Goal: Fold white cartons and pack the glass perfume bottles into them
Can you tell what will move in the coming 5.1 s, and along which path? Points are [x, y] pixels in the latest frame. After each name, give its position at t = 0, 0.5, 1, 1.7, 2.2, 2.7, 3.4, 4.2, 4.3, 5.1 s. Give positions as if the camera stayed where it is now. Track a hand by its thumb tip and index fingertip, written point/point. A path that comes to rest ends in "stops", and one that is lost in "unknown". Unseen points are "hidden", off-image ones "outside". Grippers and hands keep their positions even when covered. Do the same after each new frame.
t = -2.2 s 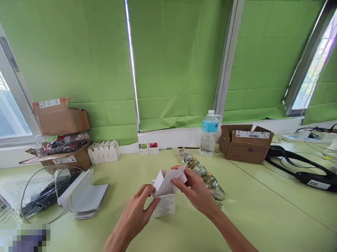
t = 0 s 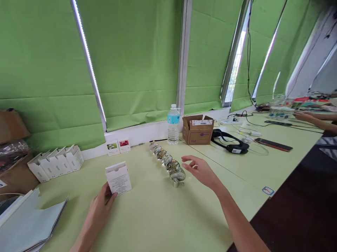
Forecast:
glass perfume bottle with silver neck: [177, 176] [175, 178] [151, 188] [141, 196] stops
small spray nozzle: hidden hidden hidden [183, 185] [172, 177] [135, 187] [134, 189] [134, 189] [134, 189] [138, 186]
left hand: [116, 193]/[114, 184] [112, 190]/[106, 183] [134, 204]/[135, 198] [138, 204]/[136, 195] [137, 204]/[137, 196] [135, 204]/[135, 194] stops
right hand: [183, 164]/[181, 161] [179, 178]/[176, 173] [156, 189]/[153, 182] [187, 184]/[183, 180] [174, 180]/[172, 179] [136, 187]/[134, 188] [135, 189]/[135, 196] [137, 190]/[135, 193] [137, 190]/[133, 191] [170, 182]/[171, 184]

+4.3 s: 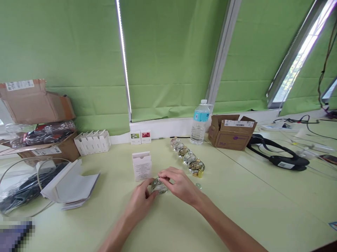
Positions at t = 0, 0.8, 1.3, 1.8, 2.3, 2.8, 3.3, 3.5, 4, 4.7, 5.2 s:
white perfume carton with green picture: [142, 167] [142, 167] [142, 167] [142, 167] [142, 167] [142, 167] [147, 174] [149, 176] [147, 174] stops
glass perfume bottle with silver neck: [159, 186] [160, 185] [160, 185] [158, 187] [159, 186] [161, 187] [156, 171] [151, 172] [148, 176] stops
silver perfume cap: [199, 187] [197, 185] [170, 173] [159, 178] [160, 177] [161, 177] [172, 166] [166, 164] [152, 176] [149, 176] [149, 174]
left hand: [156, 192]/[157, 183] [157, 192]/[155, 183] [157, 192]/[157, 183] [155, 193]/[157, 184] [157, 194]/[158, 185] [138, 168]/[137, 158] [144, 178]/[149, 177] [144, 181]/[150, 179] [145, 183]/[147, 170] [145, 181]/[149, 171] [143, 180]/[144, 170]
right hand: [161, 179]/[157, 179] [194, 181]/[195, 183] [174, 173]/[169, 168] [161, 179]/[157, 180] [162, 185]/[158, 175] [161, 188]/[164, 187] [162, 176]/[161, 167] [158, 175]/[157, 168] [152, 181]/[149, 175] [148, 182]/[146, 176] [157, 179]/[151, 173]

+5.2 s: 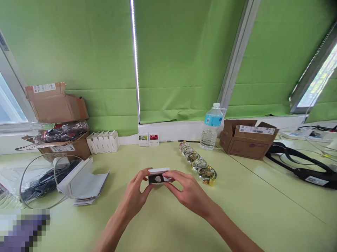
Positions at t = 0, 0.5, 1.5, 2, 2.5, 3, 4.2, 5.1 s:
white perfume carton with green picture: [158, 177] [159, 176] [158, 180] [160, 185] [161, 185] [161, 186] [156, 184] [148, 158]
left hand: [152, 184]/[153, 174] [154, 180]/[158, 177] [152, 178]/[153, 170] [156, 182]/[156, 172] [154, 176]/[157, 172] [154, 178]/[157, 174] [155, 192]/[149, 167] [143, 178]/[142, 174]
right hand: [167, 185]/[161, 177] [170, 177]/[163, 173] [165, 177]/[160, 171] [169, 177]/[161, 170] [169, 175]/[162, 169] [169, 175]/[162, 173] [159, 201]/[155, 182] [152, 163]/[152, 156]

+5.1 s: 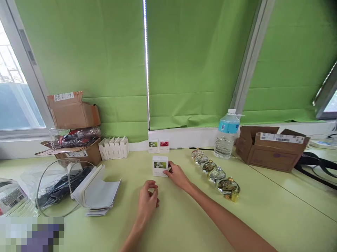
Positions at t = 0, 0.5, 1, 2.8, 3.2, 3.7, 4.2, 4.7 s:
white perfume carton with green picture: [160, 167] [154, 148] stops
right hand: [165, 171]/[164, 164] [156, 152]/[158, 149] [129, 159]/[131, 156] [160, 213]/[157, 210] [161, 216]/[165, 225] stops

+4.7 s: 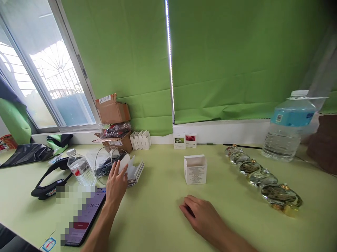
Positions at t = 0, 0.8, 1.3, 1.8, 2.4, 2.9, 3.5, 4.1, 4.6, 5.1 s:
white perfume carton: [195, 171] [195, 171] [195, 171] [195, 171] [195, 171] [195, 171] [195, 171] [195, 177] [201, 188] [204, 189]
white folded card insert: [125, 163] [125, 165] [134, 171] [174, 168] [181, 166] [180, 173] [189, 185] [218, 163] [203, 158] [209, 162]
left hand: [126, 173]/[128, 165] [124, 171]/[123, 173] [122, 167]/[121, 164] [153, 166]/[147, 160] [163, 179]/[161, 169] [171, 178]/[174, 174] [184, 192]/[184, 184] [197, 176]/[195, 165] [200, 178]/[197, 167] [202, 179]/[192, 171]
right hand: [183, 206]/[187, 214] [183, 206]/[188, 215] [184, 206]/[187, 214] [188, 198]/[182, 192] [198, 183]/[190, 188] [193, 188]/[187, 187] [195, 191]/[191, 187] [224, 160]/[220, 160] [209, 157]/[205, 154] [215, 162]/[210, 158]

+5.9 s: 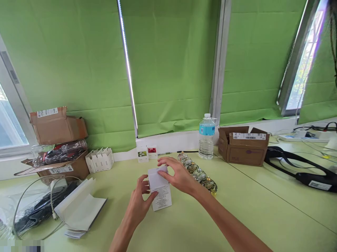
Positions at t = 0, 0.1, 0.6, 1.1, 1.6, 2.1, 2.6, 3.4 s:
white perfume carton: [162, 197] [161, 198] [160, 193] [150, 183] stops
white folded card insert: [158, 178] [158, 180] [158, 183] [149, 175] stops
glass perfume bottle with gold neck: [209, 185] [209, 185] [209, 185] [209, 185] [211, 187] [205, 197] [185, 201] [180, 203]
left hand: [157, 191]/[150, 177] [156, 191]/[149, 175] [158, 198]/[152, 180] [149, 191]/[145, 181] [148, 188]/[140, 176] [163, 199]/[165, 194] [179, 209]/[176, 197] [175, 209]/[175, 200]
right hand: [161, 172]/[158, 164] [160, 175]/[156, 168] [167, 171]/[163, 169] [211, 170]/[209, 166] [215, 190]/[210, 183] [211, 202]/[205, 194] [194, 207]/[188, 196] [191, 191]/[187, 192]

